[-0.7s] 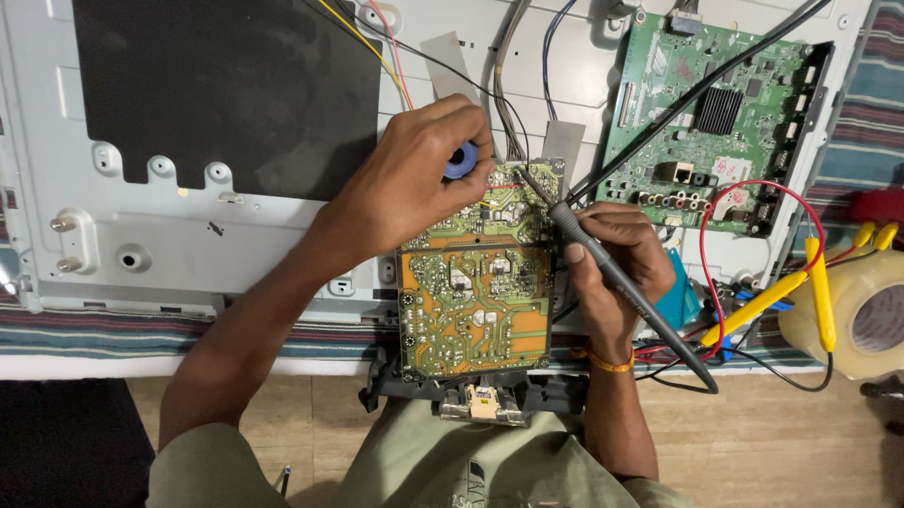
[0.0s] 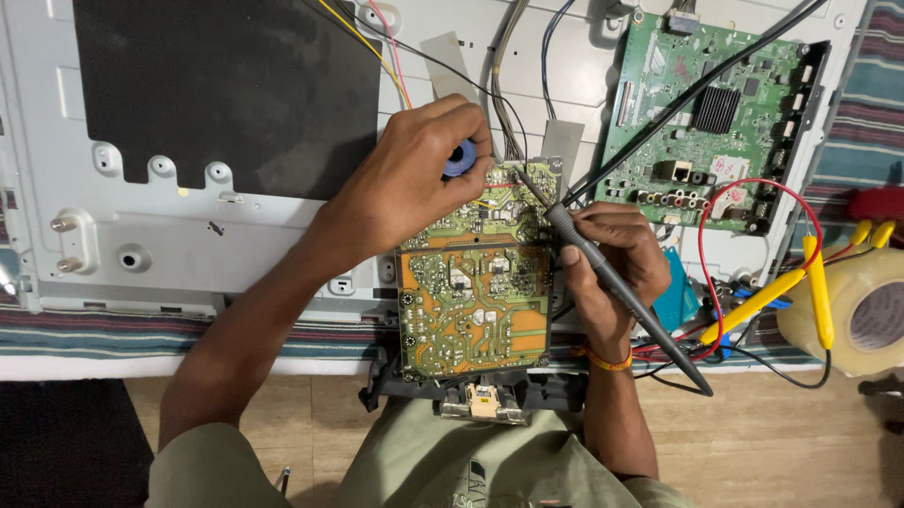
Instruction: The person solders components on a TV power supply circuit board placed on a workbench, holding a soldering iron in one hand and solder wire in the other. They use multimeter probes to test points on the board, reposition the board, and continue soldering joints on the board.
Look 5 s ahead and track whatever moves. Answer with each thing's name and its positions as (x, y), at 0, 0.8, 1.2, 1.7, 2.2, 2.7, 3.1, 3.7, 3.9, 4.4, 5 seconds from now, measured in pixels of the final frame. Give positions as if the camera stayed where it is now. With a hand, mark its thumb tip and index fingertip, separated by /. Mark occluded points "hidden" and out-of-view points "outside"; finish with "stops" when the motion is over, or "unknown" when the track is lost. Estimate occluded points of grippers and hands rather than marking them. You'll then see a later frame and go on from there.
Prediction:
dark grey soldering iron: (607, 271) (604, 269) (602, 271) (598, 277) (603, 272) (614, 270) (620, 265) (630, 261) (630, 261) (637, 253) (639, 253)
blue solder wire spool: (456, 158) (457, 157) (458, 159) (455, 160) (458, 158) (434, 128) (379, 113) (300, 92) (270, 85) (270, 85) (394, 51)
left hand: (483, 167)/(476, 155) (484, 169)/(474, 159) (484, 170)/(474, 160) (481, 169)/(471, 159) (482, 167)/(472, 160) (461, 128)/(448, 116) (349, 73)/(328, 61) (384, 102)/(376, 58) (458, 217)/(474, 176) (313, 110)/(270, 38) (381, 76)/(421, 56)
right hand: (570, 242)/(585, 231) (565, 241)/(581, 230) (561, 240)/(576, 229) (558, 245)/(575, 235) (569, 242)/(586, 234) (585, 243)/(602, 232) (595, 243)/(610, 226) (607, 238)/(621, 219) (608, 236)/(623, 217) (619, 230)/(633, 209) (620, 227)/(632, 207)

